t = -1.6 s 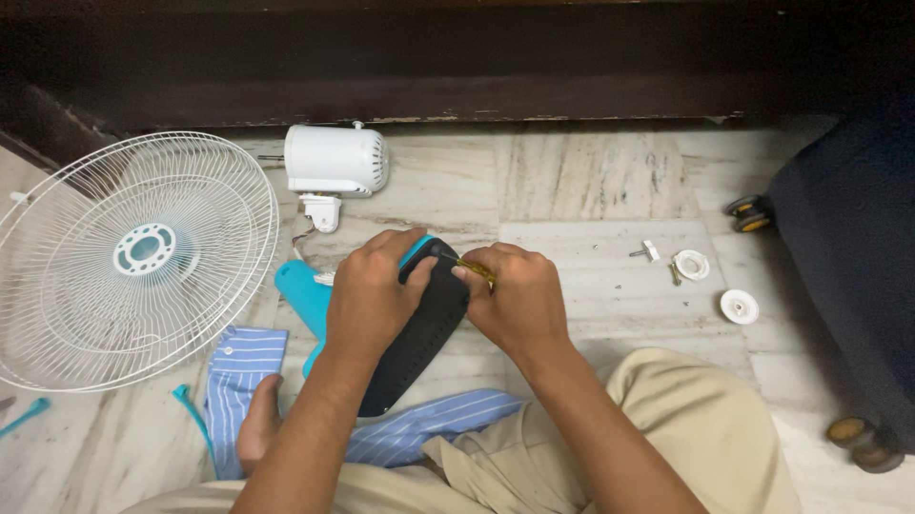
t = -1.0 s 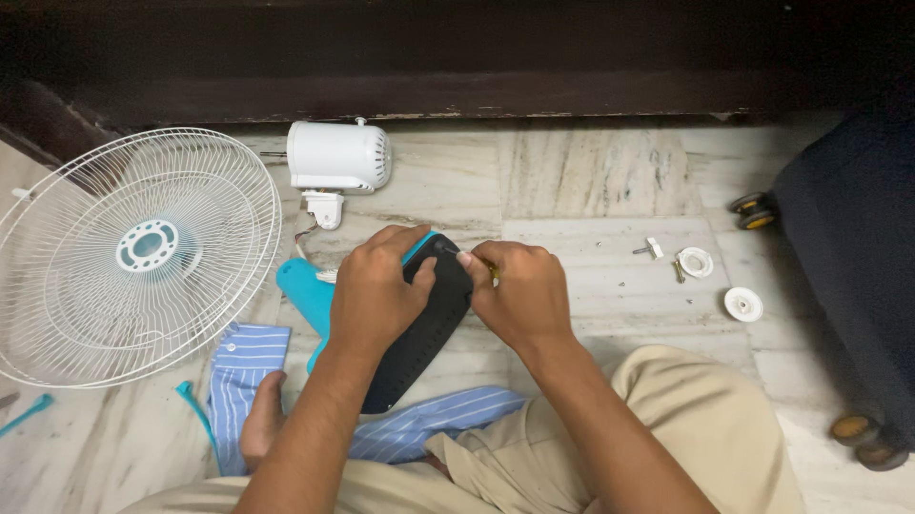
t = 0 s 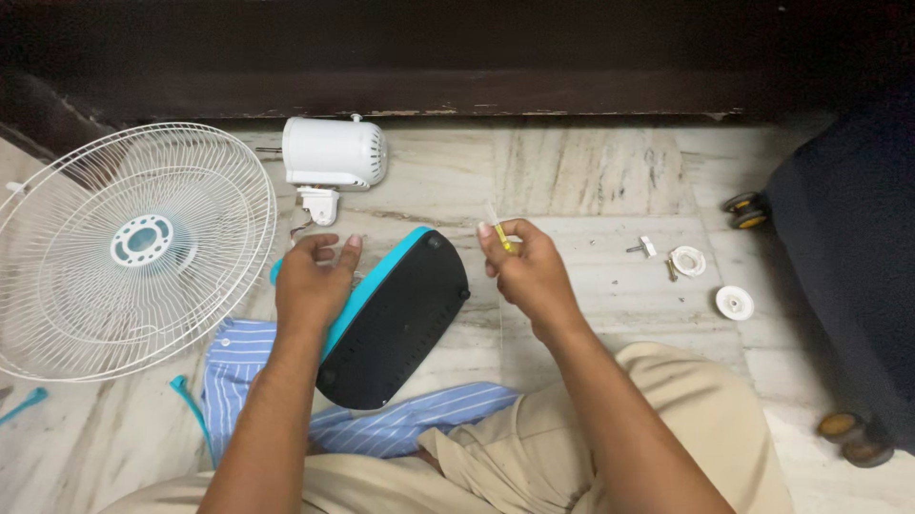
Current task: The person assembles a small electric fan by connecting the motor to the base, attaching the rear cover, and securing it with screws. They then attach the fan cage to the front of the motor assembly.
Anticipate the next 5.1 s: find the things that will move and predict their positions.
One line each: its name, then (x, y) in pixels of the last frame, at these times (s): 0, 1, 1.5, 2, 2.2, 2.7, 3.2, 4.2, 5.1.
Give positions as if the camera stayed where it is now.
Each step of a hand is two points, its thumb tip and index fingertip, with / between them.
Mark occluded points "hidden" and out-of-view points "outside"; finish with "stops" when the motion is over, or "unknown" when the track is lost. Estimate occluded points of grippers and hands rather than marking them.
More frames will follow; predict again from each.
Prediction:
turquoise fan base with stand: (379, 314) (446, 325) (508, 265) (522, 263) (520, 263) (495, 247) (506, 253) (506, 223) (506, 223)
yellow-handled screwdriver: (502, 234) (462, 263) (545, 207) (556, 206) (540, 232) (503, 287) (492, 298) hidden (451, 278)
left hand: (358, 241)/(332, 241) (386, 254)/(390, 238) (324, 247)/(323, 236) (306, 291)/(304, 267) (371, 253)/(346, 220) (334, 286)/(323, 255) (330, 269)/(317, 245) (352, 228)/(331, 187) (343, 206)/(296, 178)
right hand: (481, 231)/(485, 243) (444, 274)/(479, 219) (526, 219)/(548, 173) (544, 218)/(576, 178) (534, 255)/(555, 210) (497, 301)/(500, 264) (506, 316)/(490, 289) (489, 267)/(485, 264) (456, 289)/(453, 287)

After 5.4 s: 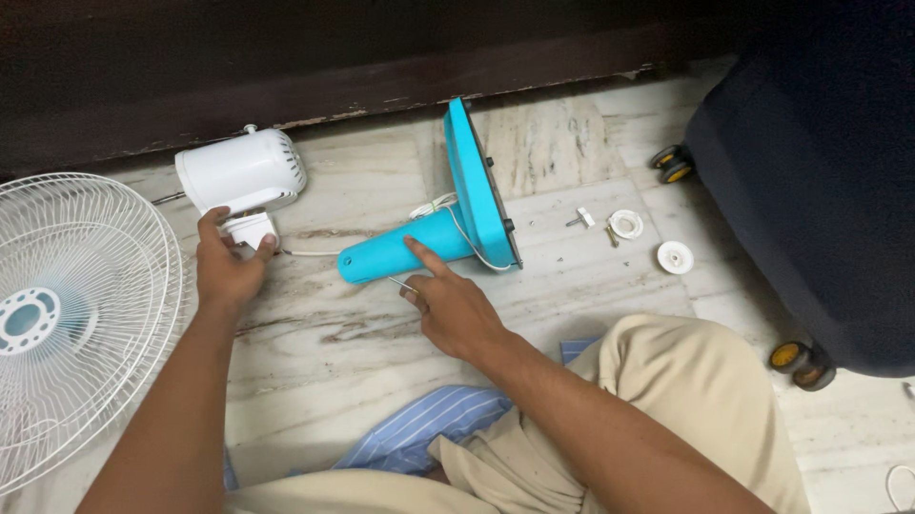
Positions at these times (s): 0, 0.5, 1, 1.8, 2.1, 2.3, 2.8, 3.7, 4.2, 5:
turquoise fan base with stand: (446, 221) (446, 221) (446, 221) (446, 221) (446, 221) (446, 221) (446, 221) (496, 203) (503, 206) (515, 203)
white fan motor: (240, 174) (247, 174) (257, 181) (281, 197) (288, 197) (285, 194) (276, 259) (257, 263) (252, 264) (249, 263)
yellow-handled screwdriver: (409, 287) (409, 295) (414, 289) (436, 263) (456, 290) (489, 304) (494, 311) (503, 326) stops
left hand: (274, 239)/(223, 210) (286, 255)/(253, 214) (304, 264)/(265, 214) (266, 225)/(224, 215) (273, 264)/(249, 265) (252, 275)/(248, 281) (258, 348)/(244, 340) (312, 300)/(336, 268) (308, 311)/(325, 256) (307, 313)/(327, 260)
right hand: (413, 297)/(407, 295) (423, 310)/(416, 310) (421, 303)/(415, 301) (434, 273)/(430, 270) (467, 292)/(467, 291) (505, 295)/(500, 288) (470, 281)/(488, 269) (473, 238)/(434, 200) (470, 254)/(441, 214) (478, 241)/(451, 222)

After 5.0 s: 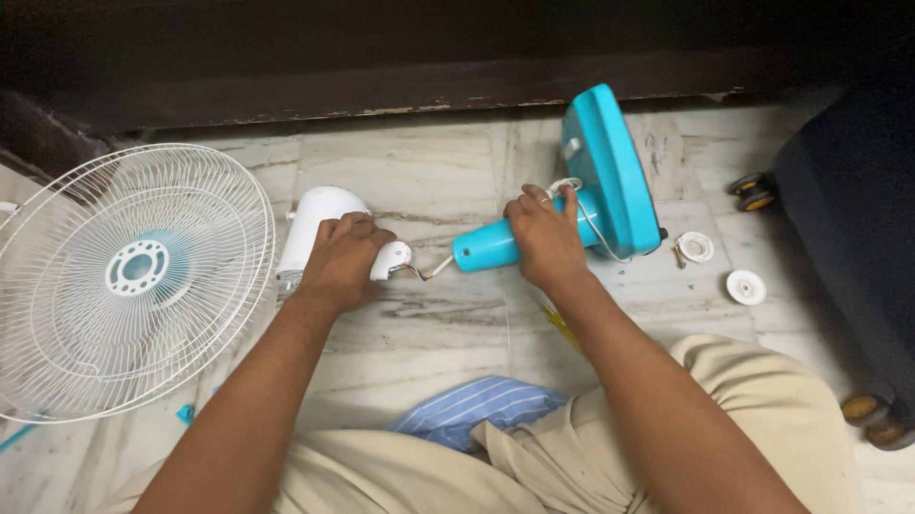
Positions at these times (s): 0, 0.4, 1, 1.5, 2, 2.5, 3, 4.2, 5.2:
turquoise fan base with stand: (580, 204) (604, 204) (601, 206) (610, 241) (593, 240) (586, 229) (591, 227) (580, 233) (581, 234)
white fan motor: (320, 234) (316, 235) (313, 233) (309, 234) (308, 234) (312, 239) (326, 240) (329, 238) (356, 259)
left hand: (366, 288)/(390, 240) (366, 286)/(388, 237) (366, 278)/(382, 230) (369, 277)/(380, 230) (366, 278)/(376, 230) (381, 283)/(412, 253) (429, 282)/(435, 275) (384, 274)/(393, 238) (428, 290)/(419, 251)
right hand: (536, 239)/(511, 217) (520, 235)/(494, 205) (527, 232)/(504, 216) (516, 236)/(489, 192) (501, 239)/(483, 192) (496, 237)/(473, 204) (501, 236)/(478, 210) (489, 261)/(477, 216) (488, 249)/(477, 211)

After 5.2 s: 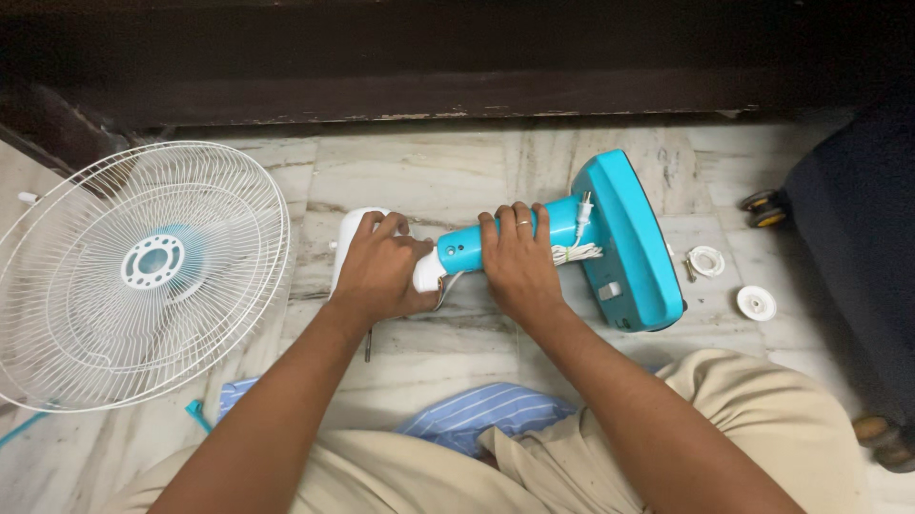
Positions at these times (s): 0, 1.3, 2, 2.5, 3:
white fan motor: (365, 257) (369, 261) (364, 259) (363, 279) (360, 278)
left hand: (435, 290)/(427, 252) (443, 291)/(451, 236) (439, 296)/(440, 237) (445, 307)/(439, 256) (441, 320)/(427, 268)
right hand: (497, 251)/(487, 212) (497, 296)/(504, 284) (483, 282)/(473, 231) (488, 293)/(472, 243) (490, 295)/(470, 246)

